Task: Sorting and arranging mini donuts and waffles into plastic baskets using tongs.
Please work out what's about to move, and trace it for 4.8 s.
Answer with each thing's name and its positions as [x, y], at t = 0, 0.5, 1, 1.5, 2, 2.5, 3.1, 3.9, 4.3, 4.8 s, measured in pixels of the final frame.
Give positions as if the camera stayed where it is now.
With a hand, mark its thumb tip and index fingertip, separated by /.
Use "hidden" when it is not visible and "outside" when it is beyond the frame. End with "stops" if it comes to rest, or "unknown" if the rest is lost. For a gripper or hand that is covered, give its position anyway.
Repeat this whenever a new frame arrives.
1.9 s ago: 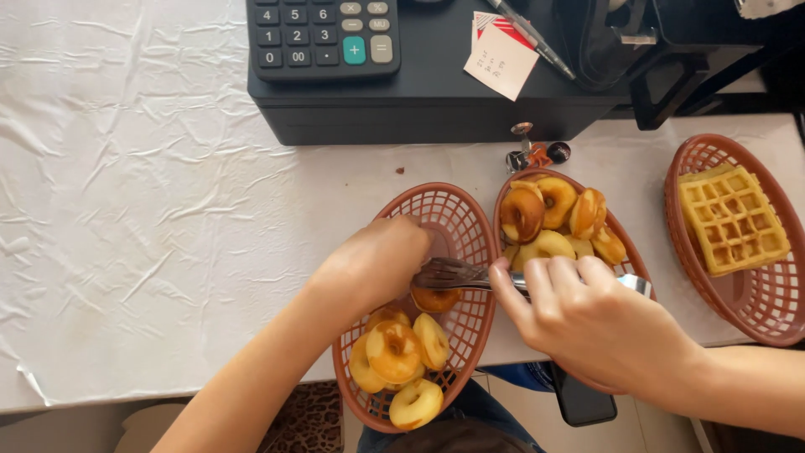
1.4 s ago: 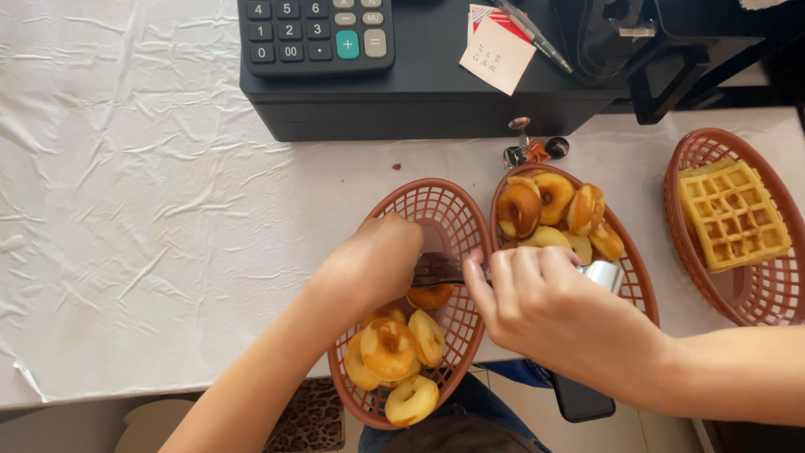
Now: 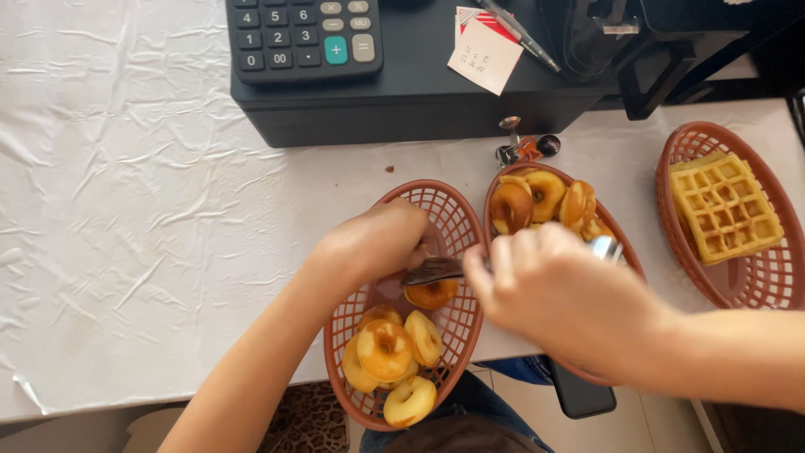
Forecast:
metal tongs: [472, 266] [488, 282] [482, 281] [484, 280] [498, 266] [740, 224] [691, 247] [677, 260] [635, 323] [610, 273]
golden mini donut: hidden hidden hidden hidden hidden hidden [555, 311] [555, 311] [555, 311] [519, 254]
left hand: [407, 257]/[409, 260] [408, 254]/[400, 246] [399, 255]/[394, 256] [394, 269]/[390, 265] [394, 256]/[394, 241] [535, 281]/[545, 276] [513, 273]/[483, 264] [519, 314]/[530, 277] [521, 300]/[529, 259] [392, 209]/[378, 203]
right hand: [526, 267]/[500, 229] [523, 278]/[499, 243] [520, 275]/[498, 247] [522, 276]/[503, 248] [543, 267]/[498, 235] [765, 263]/[778, 217] [715, 284]/[728, 237] [702, 308]/[718, 242] [661, 356]/[665, 298] [645, 312]/[631, 261]

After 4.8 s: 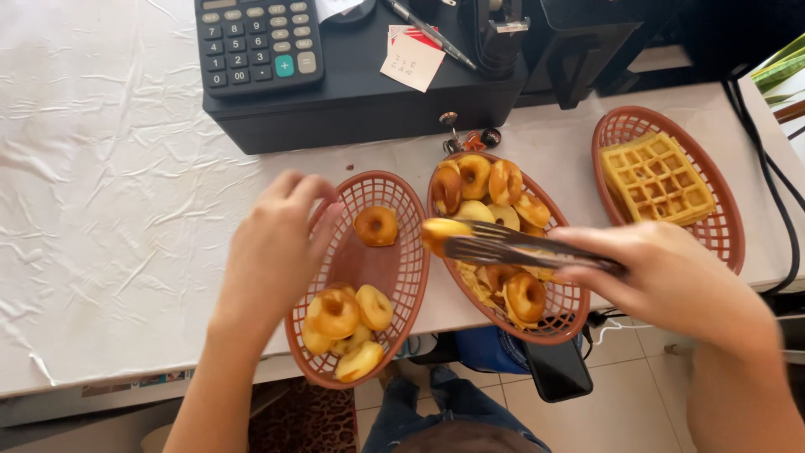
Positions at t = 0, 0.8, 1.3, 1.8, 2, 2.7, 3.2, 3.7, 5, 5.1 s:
metal tongs: [535, 250] [596, 221] [561, 236] [450, 250] [497, 248] [586, 250] [506, 230] [625, 229] [609, 151] [596, 167]
oval red plastic basket: [358, 279] [367, 293] [377, 293] stops
golden mini donut: [445, 235] [358, 257] stops
pale yellow mini donut: [473, 215] [473, 215] [468, 222] [375, 221] [377, 231] stops
pale mini donut with one browned side: [503, 219] [503, 219] [503, 219] [503, 219] [503, 219] [498, 220] [412, 196] [387, 218] stops
left hand: [338, 207]/[328, 204] [316, 244]/[321, 228] [320, 251]/[324, 239] stops
right hand: [564, 280]/[553, 239] [630, 242]/[623, 227] [586, 256]/[598, 232] [472, 264]/[474, 224] [518, 274]/[534, 224] [603, 259]/[594, 282] [533, 248]/[538, 215] [639, 268]/[671, 217] [634, 184]/[628, 160] [620, 193]/[614, 179]

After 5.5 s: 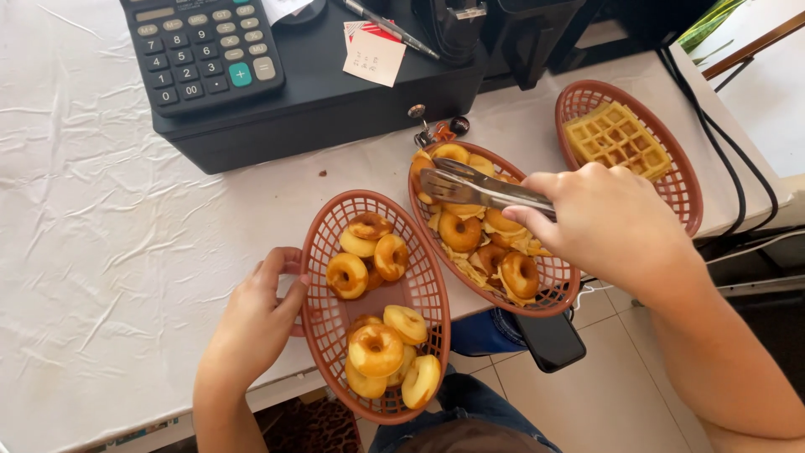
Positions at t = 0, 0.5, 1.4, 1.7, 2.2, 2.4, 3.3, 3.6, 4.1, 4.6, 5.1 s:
metal tongs: [509, 194] [594, 231] [441, 246] [429, 276] [388, 261] [414, 268] [451, 185] [544, 140] [533, 150] [466, 198] [448, 260]
dark browned mini donut: [425, 176] [489, 238] [387, 293] [367, 301] [347, 321] [349, 321] [334, 253] [328, 246] [315, 229] stops
golden mini donut: [450, 157] [450, 157] [450, 157] [450, 157] [450, 157] [450, 157] [450, 157] [450, 157] [443, 164] [378, 236] [385, 286]
left hand: [304, 279]/[308, 263] [338, 253]/[340, 235] [362, 288]/[359, 280] [350, 310]/[344, 299] [350, 321]/[347, 315] [349, 322]/[346, 314] [330, 245]/[323, 233] [327, 262]/[326, 241] [293, 271]/[291, 245] [302, 284]/[292, 248] [312, 289]/[306, 261]
right hand: [515, 210]/[539, 193] [610, 246]/[604, 239] [483, 245]/[466, 218] [463, 257]/[422, 250] [394, 240]/[359, 233] [446, 209]/[414, 201] [497, 181]/[479, 151] [570, 160]/[575, 132] [574, 168]/[563, 150] [500, 206]/[480, 190] [484, 266]/[473, 236]

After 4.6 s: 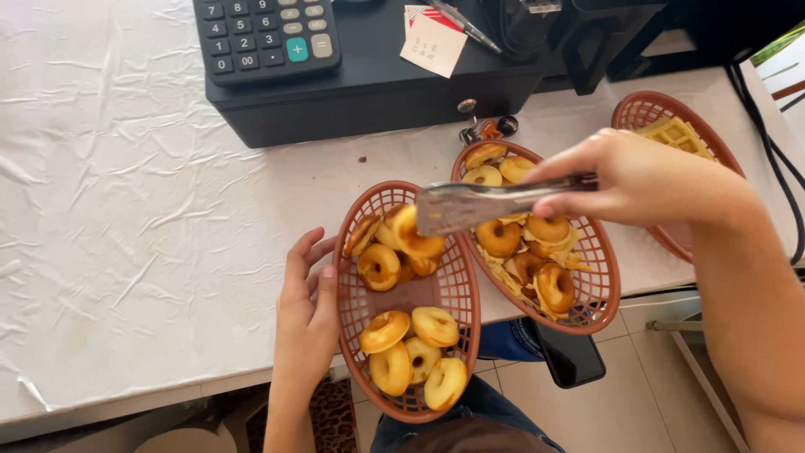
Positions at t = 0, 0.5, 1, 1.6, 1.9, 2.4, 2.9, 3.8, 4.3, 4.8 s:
metal tongs: [509, 201] [483, 263] [675, 192] [629, 214] [626, 217] [597, 252] [603, 201] [582, 224] [559, 155] [471, 239]
oval red plastic basket: [406, 302] [401, 299] [389, 289] [391, 282] [392, 280] [394, 282] [400, 286] stops
golden mini donut: [416, 232] [419, 284] [413, 266] [413, 266] [413, 266] [413, 266] [413, 266] hidden hidden hidden
golden mini donut: [553, 202] [553, 202] [553, 202] [557, 187] [541, 185] [439, 263] stops
pale yellow mini donut: [517, 170] [517, 170] [517, 170] [517, 170] [517, 170] [517, 170] [523, 169] [407, 261] stops
pale mini donut with one browned side: [485, 155] [485, 155] [485, 155] [485, 155] [485, 155] [485, 155] [485, 155] [485, 155] [490, 163] [370, 264]
left hand: [331, 271]/[323, 233] [340, 276]/[335, 247] [323, 274]/[317, 247] [325, 274]/[319, 243] [326, 270]/[319, 243] [330, 274]/[320, 245] [313, 262]/[299, 228] [300, 270]/[289, 238] [303, 268]/[292, 237] [289, 273]/[277, 240]
right hand: [547, 214]/[526, 194] [521, 275]/[513, 242] [699, 222]/[705, 179] [667, 237]/[673, 197] [679, 242]/[682, 203] [609, 272]/[597, 220] [631, 227]/[642, 179] [634, 252]/[624, 195] [600, 158]/[596, 133] [499, 228]/[467, 212]

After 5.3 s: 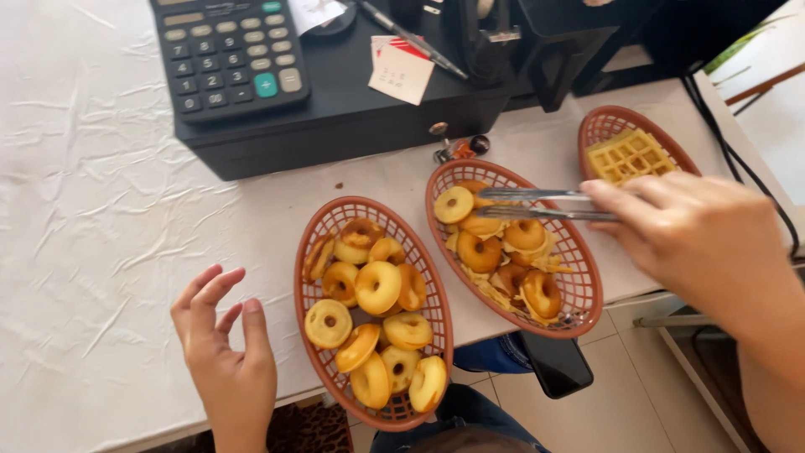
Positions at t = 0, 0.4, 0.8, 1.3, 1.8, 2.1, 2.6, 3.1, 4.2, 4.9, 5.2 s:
metal tongs: [560, 205] [520, 205] [499, 245] [537, 192] [582, 218] [588, 216] [609, 241] [597, 224] [707, 218] [704, 218] [730, 192]
pale mini donut with one golden side: [453, 204] [453, 202] [397, 274] [362, 307] stops
golden brown mini donut: [541, 294] [541, 294] [541, 294] [541, 294] [541, 294] [541, 294] [541, 294] [541, 294] [712, 230] [646, 281] [646, 281]
left hand: [256, 304]/[245, 278] [272, 299]/[262, 272] [274, 302]/[265, 274] [267, 307]/[253, 281] [308, 288]/[294, 263] [402, 331]/[412, 299] [506, 319]/[486, 292] [533, 301]/[529, 297] [639, 230]/[630, 229] [653, 276]/[632, 253] [689, 271]/[658, 256]
right hand: [610, 211]/[606, 180] [568, 196]/[542, 172] [533, 263]/[504, 239] [580, 212]/[563, 161] [610, 237]/[611, 194] [626, 229]/[626, 204] [643, 251]/[627, 219] [645, 220]/[628, 199] [760, 219]/[744, 199] [751, 219]/[732, 202] [780, 203]/[764, 181]

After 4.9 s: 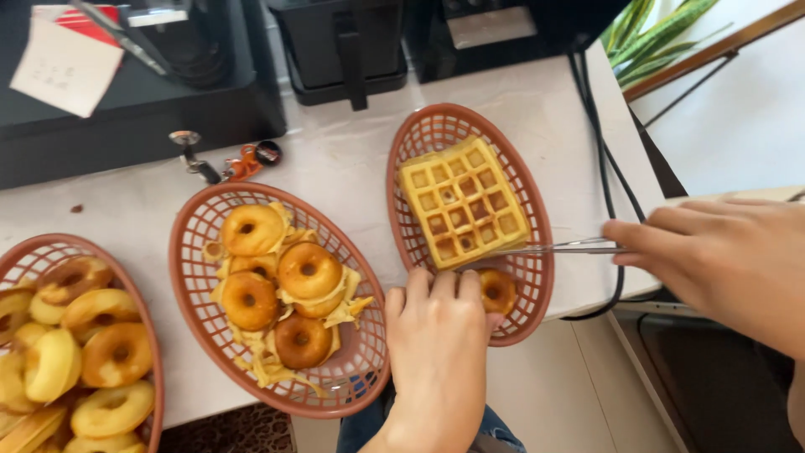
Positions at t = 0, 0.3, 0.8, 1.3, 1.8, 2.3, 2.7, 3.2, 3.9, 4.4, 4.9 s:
metal tongs: [585, 247] [639, 211] [684, 197] [444, 292] [440, 281] [454, 266] [456, 260] [458, 253] [474, 234] [475, 231] [446, 259]
dark browned mini donut: [302, 340] [302, 340] [302, 340] [302, 340] hidden hidden hidden [340, 310] [302, 278] [270, 251] [278, 270]
left hand: [495, 319]/[471, 290] [527, 321]/[493, 299] [511, 282]/[500, 272] [341, 362]/[332, 312] [307, 334]/[302, 321] [324, 318]/[321, 300] [343, 331]/[324, 303] [333, 331]/[304, 311] [329, 326]/[317, 308] [259, 293]/[261, 265] [349, 318]/[336, 298]
right hand: [634, 256]/[622, 230] [692, 233]/[681, 201] [721, 232]/[721, 202] [501, 296]/[481, 264] [492, 289]/[474, 252] [482, 281]/[483, 239] [479, 275]/[477, 236] [488, 271]/[485, 226] [517, 249]/[504, 208] [522, 249]/[506, 203] [482, 263]/[472, 234]

